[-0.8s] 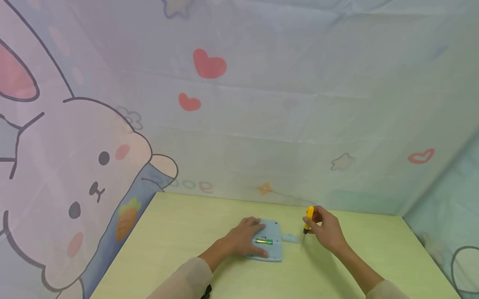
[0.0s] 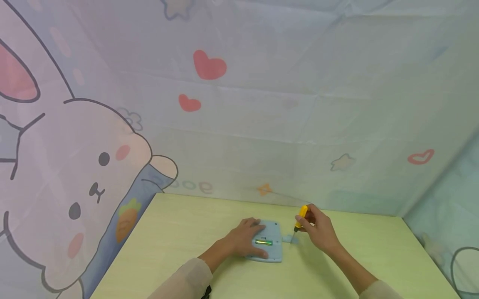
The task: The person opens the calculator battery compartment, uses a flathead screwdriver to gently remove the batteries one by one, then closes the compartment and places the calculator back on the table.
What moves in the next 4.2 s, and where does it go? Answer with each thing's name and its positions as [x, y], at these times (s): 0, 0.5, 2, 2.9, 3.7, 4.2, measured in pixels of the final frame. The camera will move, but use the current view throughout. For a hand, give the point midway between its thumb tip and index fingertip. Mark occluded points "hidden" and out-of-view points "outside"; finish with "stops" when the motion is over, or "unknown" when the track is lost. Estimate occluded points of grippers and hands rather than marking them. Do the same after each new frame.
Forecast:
yellow-handled screwdriver: [299, 223] [294, 224] [282, 225] [276, 227] [278, 227] [282, 228]
right hand: [292, 212] [287, 211] [276, 212] [269, 217] [271, 223] [273, 224]

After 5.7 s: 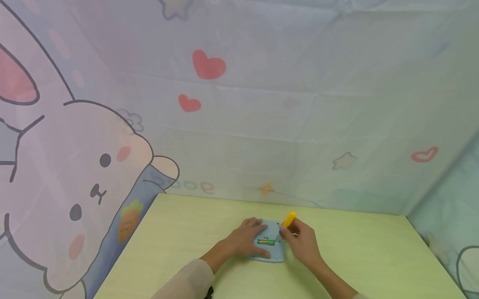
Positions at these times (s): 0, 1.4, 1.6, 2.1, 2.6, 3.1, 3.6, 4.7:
yellow-handled screwdriver: [284, 226] [283, 228] [283, 227] [289, 224] [297, 222] [305, 217] [316, 215] [318, 222]
right hand: [277, 222] [275, 222] [276, 221] [282, 218] [290, 213] [300, 211] [307, 210] [311, 216]

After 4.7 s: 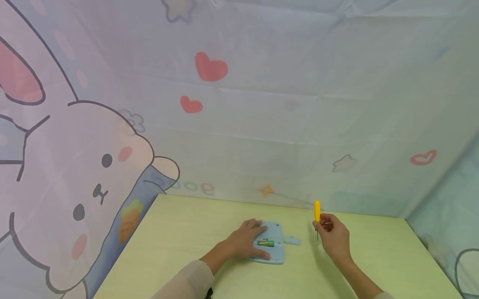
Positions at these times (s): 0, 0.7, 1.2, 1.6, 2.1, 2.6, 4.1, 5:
yellow-handled screwdriver: [317, 221] [313, 225] [310, 229] [309, 232] [309, 234] [308, 237] stops
right hand: [310, 215] [305, 221] [303, 224] [303, 227] [303, 230] [302, 232] stops

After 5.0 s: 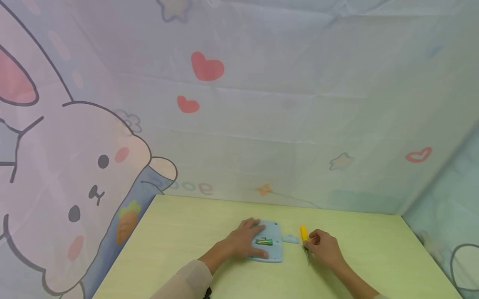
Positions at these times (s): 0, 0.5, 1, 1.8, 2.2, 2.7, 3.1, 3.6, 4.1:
right hand: [302, 236] [301, 236] [299, 233] [288, 233] [283, 234] [277, 236] [274, 237] [269, 236] [264, 236]

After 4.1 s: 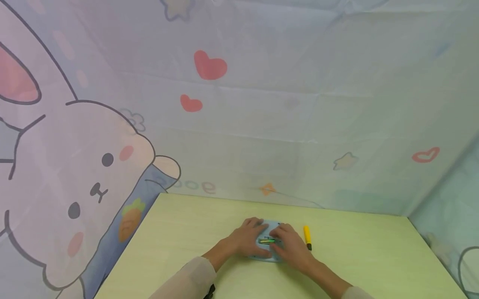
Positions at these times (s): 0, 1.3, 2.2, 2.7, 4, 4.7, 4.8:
green battery: [267, 241] [268, 242] [269, 241] [271, 242] [286, 236] [291, 236] [293, 236]
right hand: [267, 235] [267, 236] [268, 236] [269, 237] [283, 232] [288, 232] [289, 233]

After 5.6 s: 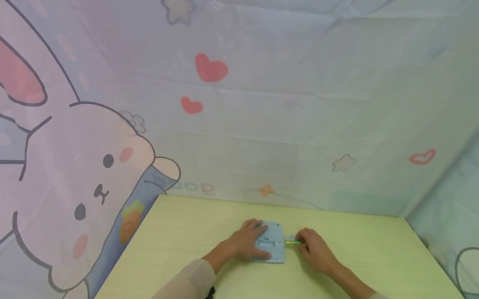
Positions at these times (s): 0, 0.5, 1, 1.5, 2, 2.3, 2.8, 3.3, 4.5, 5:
right hand: [290, 238] [290, 240] [289, 240] [290, 241] [293, 244] stops

